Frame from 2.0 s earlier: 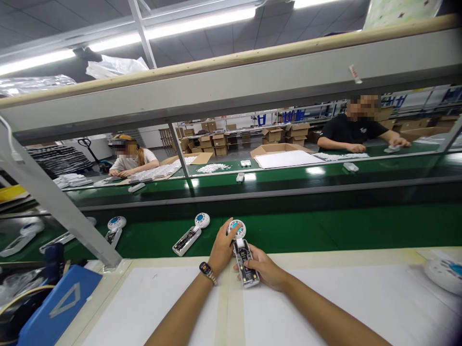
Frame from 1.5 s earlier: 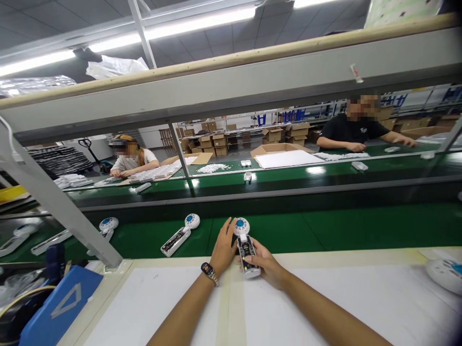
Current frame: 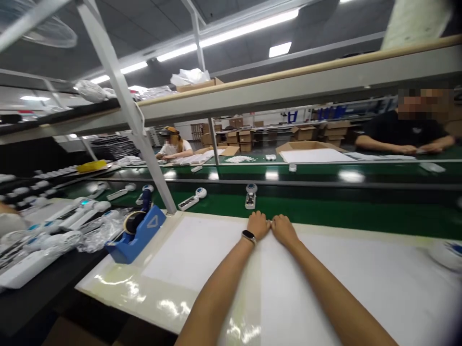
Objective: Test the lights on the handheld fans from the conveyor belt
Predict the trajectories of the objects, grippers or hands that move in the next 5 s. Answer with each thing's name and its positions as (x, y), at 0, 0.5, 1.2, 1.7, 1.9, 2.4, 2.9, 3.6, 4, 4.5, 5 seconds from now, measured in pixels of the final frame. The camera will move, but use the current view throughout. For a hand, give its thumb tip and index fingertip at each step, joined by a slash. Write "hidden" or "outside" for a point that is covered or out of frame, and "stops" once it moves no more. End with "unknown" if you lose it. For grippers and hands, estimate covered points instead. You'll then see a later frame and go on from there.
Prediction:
white handheld fan with open handle: hidden outside outside outside outside outside outside outside outside outside (303, 171)

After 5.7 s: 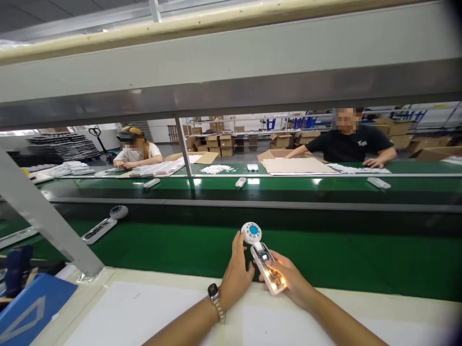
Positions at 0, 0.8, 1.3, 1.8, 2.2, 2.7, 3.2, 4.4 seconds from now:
white handheld fan with open handle: (263, 258) (256, 266) (256, 267) (257, 267) (258, 266) (259, 259) (253, 248) (154, 241)
left hand: (250, 263)/(243, 233) (245, 263)/(247, 233) (245, 260)/(250, 235) (245, 259)/(250, 234) (246, 261)/(250, 235) (246, 266)/(248, 235) (257, 277)/(262, 250) (267, 289)/(271, 267)
right hand: (265, 259)/(260, 251) (263, 264)/(255, 253) (264, 273)/(254, 257) (264, 274)/(255, 257) (264, 274)/(253, 255) (267, 262)/(261, 253) (264, 264)/(270, 247) (271, 281)/(272, 293)

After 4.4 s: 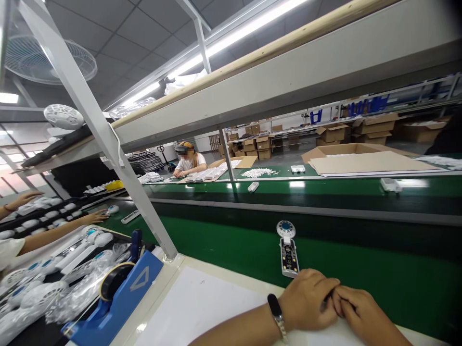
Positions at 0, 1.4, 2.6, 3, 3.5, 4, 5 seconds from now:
white handheld fan with open handle: hidden hidden hidden hidden hidden (312, 255) (337, 283)
left hand: (336, 307)/(340, 283) (348, 328)/(344, 290) (352, 333)/(347, 298) (354, 335)/(346, 300) (354, 334)/(349, 302) (330, 292)/(315, 252) (316, 265)/(311, 243)
right hand: (340, 300)/(343, 315) (339, 304)/(345, 321) (341, 308)/(347, 327) (342, 309)/(347, 330) (343, 312)/(347, 332) (348, 289)/(336, 278) (334, 283)/(324, 260)

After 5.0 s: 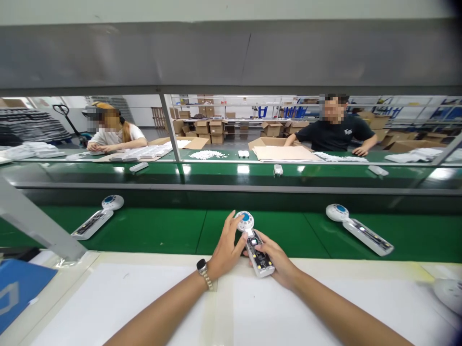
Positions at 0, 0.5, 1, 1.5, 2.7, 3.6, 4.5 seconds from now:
white handheld fan with open handle: (254, 244) (249, 246) (247, 241) (255, 243) (259, 245) (296, 217) (280, 221)
white handheld fan with open handle: (359, 229) (359, 229) (359, 229) (359, 229) (359, 229) (359, 229) (250, 219)
left hand: (245, 234)/(243, 216) (246, 233)/(247, 219) (246, 232)/(247, 217) (246, 232)/(247, 217) (243, 229)/(246, 217) (251, 242)/(252, 233) (250, 243)/(249, 235)
right hand: (255, 245)/(251, 229) (251, 249)/(248, 232) (251, 248)/(249, 232) (252, 252)/(247, 233) (253, 256)/(248, 231) (283, 222)/(291, 205) (267, 234)/(261, 224)

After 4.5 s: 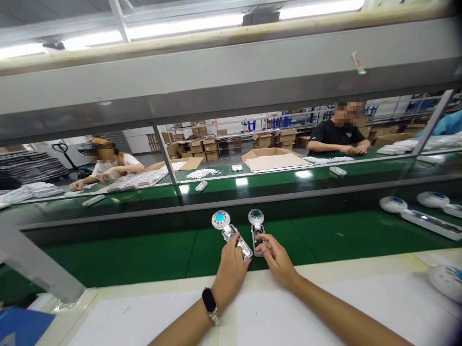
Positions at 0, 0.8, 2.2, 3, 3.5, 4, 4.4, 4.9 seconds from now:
white handheld fan with open handle: (258, 232) (65, 251) stops
white handheld fan with open handle: (231, 234) (246, 275) (247, 273) (246, 273) (246, 273) (233, 243) (232, 234) (214, 234)
left hand: (249, 257)/(246, 249) (238, 247)/(242, 237) (239, 247)/(242, 236) (239, 247)/(242, 236) (239, 247)/(241, 233) (240, 252)/(242, 233) (246, 263)/(254, 251) (248, 265)/(258, 257)
right hand: (263, 246)/(256, 236) (246, 275)/(239, 257) (247, 281)/(241, 255) (247, 280)/(240, 254) (247, 277)/(240, 256) (245, 264)/(246, 248) (254, 261)/(247, 257) (256, 259)/(249, 249)

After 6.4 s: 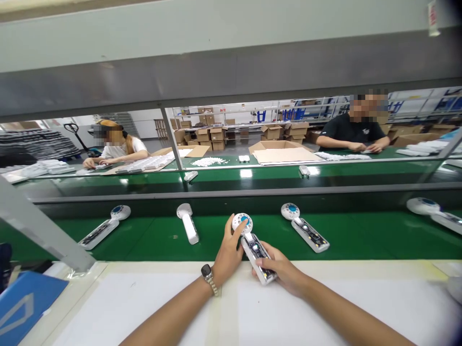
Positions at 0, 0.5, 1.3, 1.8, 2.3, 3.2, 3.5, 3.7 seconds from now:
white handheld fan with open handle: (253, 249) (251, 258) (249, 258) (250, 257) (252, 258) (259, 242) (277, 219) (273, 219)
white handheld fan with open handle: (304, 228) (304, 228) (304, 228) (304, 228) (304, 228) (216, 226) (217, 225) (235, 225)
left hand: (242, 241)/(247, 221) (244, 246)/(249, 227) (244, 246)/(248, 225) (246, 244)/(246, 224) (243, 244)/(247, 224) (234, 237)/(224, 215) (225, 239)/(224, 221) (239, 241)/(234, 224)
right hand: (255, 257)/(251, 246) (252, 258)/(250, 256) (252, 259)/(246, 254) (253, 264)/(246, 254) (255, 267)/(245, 249) (262, 249)/(258, 235) (273, 231)/(275, 221) (274, 232)/(282, 220)

